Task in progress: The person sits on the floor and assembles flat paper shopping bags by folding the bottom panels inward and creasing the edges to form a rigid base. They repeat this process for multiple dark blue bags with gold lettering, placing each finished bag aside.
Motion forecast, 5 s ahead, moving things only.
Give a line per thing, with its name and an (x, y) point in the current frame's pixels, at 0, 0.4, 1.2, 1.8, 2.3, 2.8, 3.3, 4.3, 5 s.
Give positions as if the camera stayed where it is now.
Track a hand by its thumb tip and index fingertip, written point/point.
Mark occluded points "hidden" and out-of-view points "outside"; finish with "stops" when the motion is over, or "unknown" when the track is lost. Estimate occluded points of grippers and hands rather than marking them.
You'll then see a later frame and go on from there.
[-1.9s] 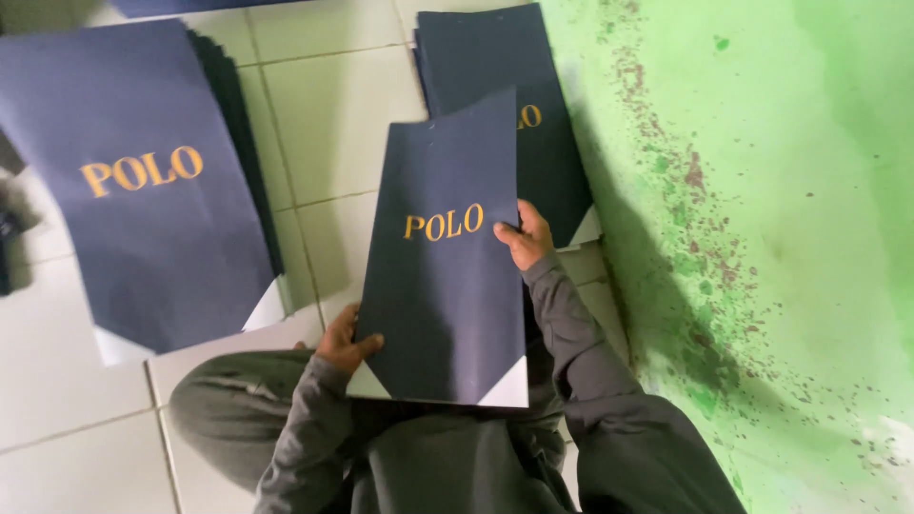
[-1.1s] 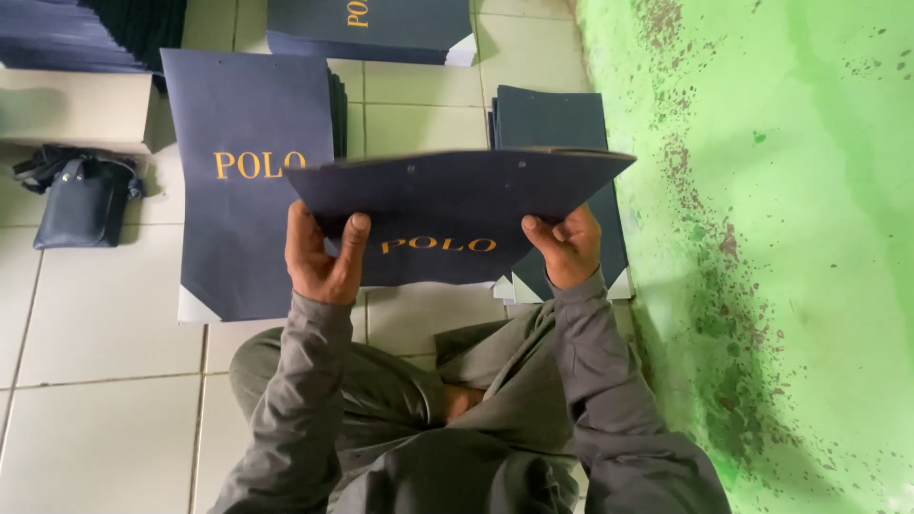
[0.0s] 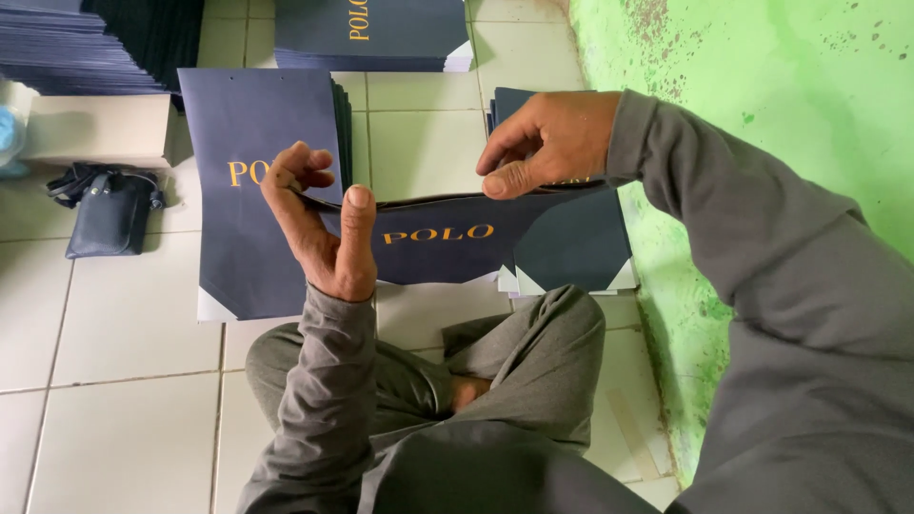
dark blue POLO paper bag: (440, 236) (444, 222) (440, 176) (446, 163) (442, 183) (448, 233) (446, 231) (418, 218) (417, 202)
left hand: (360, 193)/(309, 148) (373, 208)/(317, 150) (408, 220)/(405, 223) (323, 264)/(334, 267) (399, 276)/(383, 264) (453, 224)/(411, 243) (388, 242)/(366, 223) (314, 294)/(273, 306) (318, 256)/(297, 272)
right hand: (493, 197)/(488, 181) (489, 156)/(480, 148) (503, 111)/(501, 103) (573, 43)/(598, 32) (507, 66)/(508, 86) (562, 274)/(546, 272) (561, 234)/(570, 243) (552, 247)/(531, 248) (551, 201)/(538, 198)

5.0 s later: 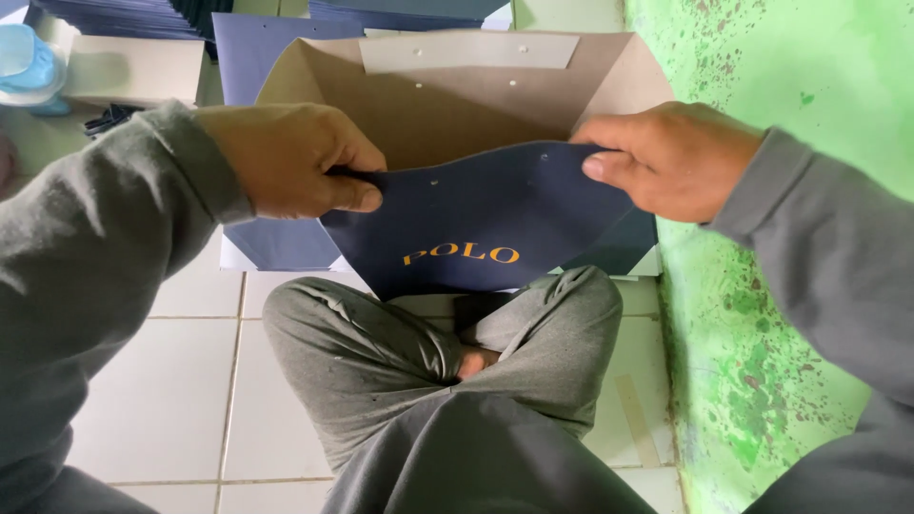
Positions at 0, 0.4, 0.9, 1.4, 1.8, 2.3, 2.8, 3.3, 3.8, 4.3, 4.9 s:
dark blue POLO paper bag: (464, 157) (461, 138) (466, 140) (478, 159) (474, 162) (478, 160) (464, 141) (474, 119) (467, 131) (459, 124) (464, 92)
left hand: (359, 204)/(336, 219) (358, 168)/(379, 176) (397, 164)/(353, 187) (381, 218)/(382, 176) (348, 216)/(372, 182) (431, 225)/(375, 173) (411, 218)/(404, 221) (465, 203)/(471, 216) (413, 198)/(404, 218) (407, 194)/(411, 215) (545, 218)/(534, 185)
right hand: (605, 168)/(588, 165) (577, 134)/(555, 129) (557, 147)/(558, 143) (596, 177)/(587, 174) (599, 179)/(590, 179) (592, 190)/(579, 182) (552, 242)/(558, 198) (517, 205)/(508, 216) (563, 199)/(565, 208) (580, 160)/(568, 165) (551, 165)/(533, 158)

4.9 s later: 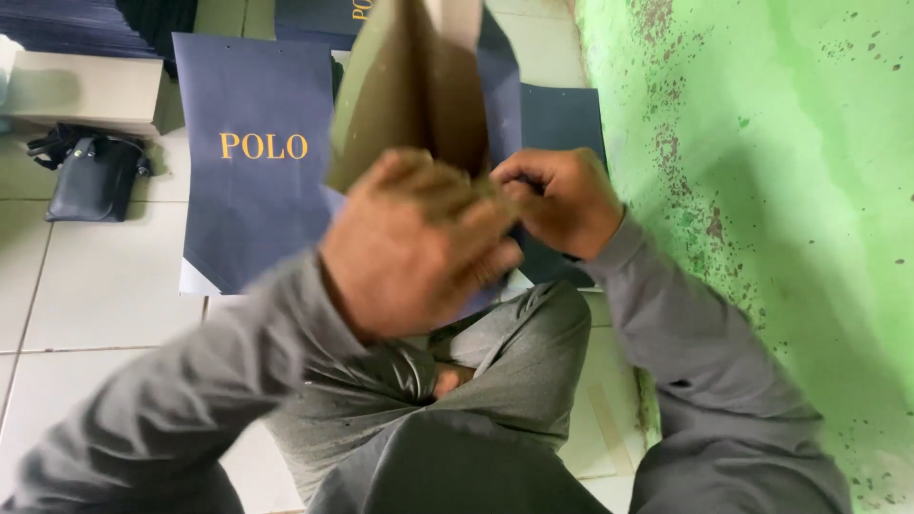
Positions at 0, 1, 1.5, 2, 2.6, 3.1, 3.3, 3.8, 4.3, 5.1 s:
dark blue POLO paper bag: (426, 121) (411, 183) (444, 193) (464, 184) (450, 212) (447, 199) (444, 202) (441, 198) (451, 190) (443, 177)
left hand: (504, 240)/(493, 209) (433, 268)/(419, 260) (477, 234)/(462, 237) (494, 208)/(465, 205) (303, 268)/(338, 257) (397, 233)/(395, 172) (425, 262)/(413, 183) (417, 248)/(407, 175) (422, 263)/(413, 195) (460, 260)/(475, 229)
right hand: (513, 188)/(496, 182) (495, 97)/(470, 110) (503, 116)/(476, 132) (549, 202)/(528, 184) (603, 200)/(586, 196) (594, 214)/(578, 201) (592, 221)/(568, 201) (637, 234)/(565, 209) (542, 278)/(539, 200) (517, 259)/(525, 261)

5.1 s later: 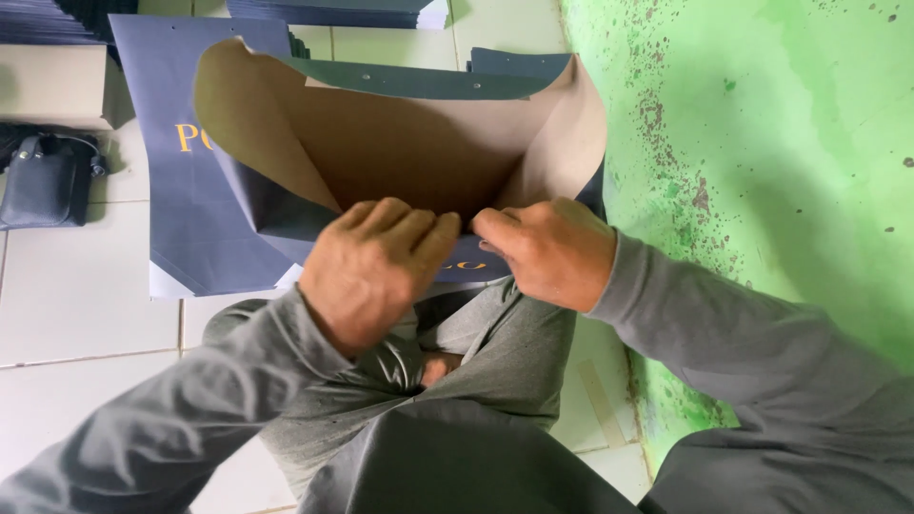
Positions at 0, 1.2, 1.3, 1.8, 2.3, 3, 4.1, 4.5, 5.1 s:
dark blue POLO paper bag: (407, 157) (377, 176) (371, 178) (359, 165) (349, 166) (347, 150) (358, 156) (349, 152) (358, 149)
left hand: (431, 245)/(444, 211) (459, 321)/(468, 281) (448, 316)/(461, 294) (445, 324)/(391, 314) (463, 342)/(398, 301) (301, 235)/(299, 251) (374, 271)/(356, 275) (402, 253)/(391, 263) (361, 259)/(335, 277)
right hand: (491, 239)/(499, 241) (490, 144)/(500, 128) (494, 133)/(504, 114) (519, 107)/(528, 73) (522, 114)/(529, 76) (539, 185)/(527, 193) (505, 232)/(504, 226) (444, 239)/(442, 233) (479, 221)/(485, 219)

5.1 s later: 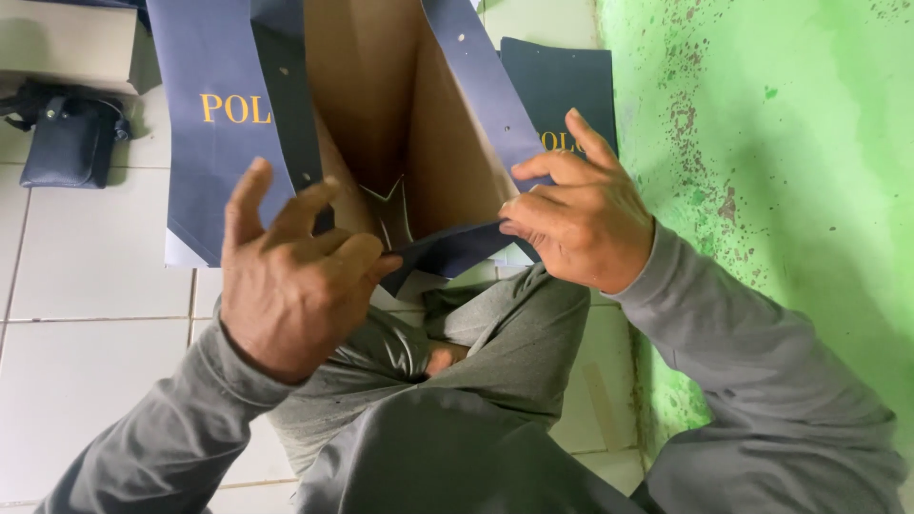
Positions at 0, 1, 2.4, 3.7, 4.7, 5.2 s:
dark blue POLO paper bag: (393, 136) (412, 130) (393, 130) (434, 140) (470, 148) (444, 144)
left hand: (386, 247)/(359, 263) (366, 248)/(361, 243) (297, 218)/(309, 211) (466, 239)/(472, 225) (397, 265)/(398, 241) (376, 261)/(337, 240)
right hand: (506, 218)/(513, 217) (515, 242)/(528, 220) (503, 103)/(481, 107) (492, 52)/(493, 44) (590, 168)/(573, 182) (579, 200)/(587, 191)

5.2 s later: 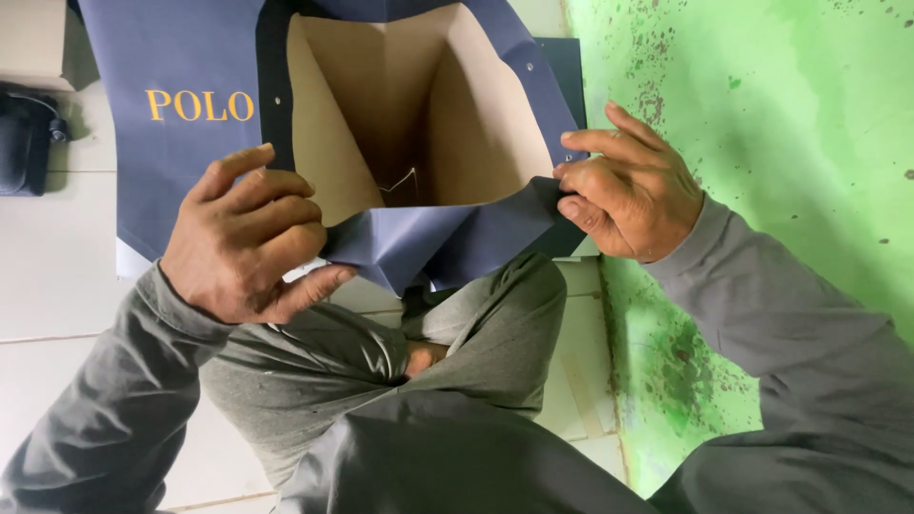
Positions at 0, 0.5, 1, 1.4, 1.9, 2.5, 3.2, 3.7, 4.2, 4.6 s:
dark blue POLO paper bag: (421, 143) (430, 135) (434, 132) (441, 136) (441, 135) (428, 130) (435, 131) (431, 128) (426, 135) (435, 137)
left hand: (354, 267)/(312, 247) (397, 246)/(368, 187) (372, 233)/(432, 203) (364, 251)/(424, 233) (373, 220)/(384, 115) (376, 208)/(366, 168) (407, 221)/(388, 209) (413, 228)/(386, 202) (344, 229)/(317, 212) (389, 224)/(372, 212)
right hand: (561, 196)/(569, 187) (512, 234)/(524, 187) (501, 254)/(492, 227) (505, 239)/(510, 227) (500, 195)/(508, 137) (507, 204)/(517, 180) (490, 216)/(509, 213) (482, 215)/(513, 209) (533, 227)/(560, 212) (533, 228)/(551, 224)

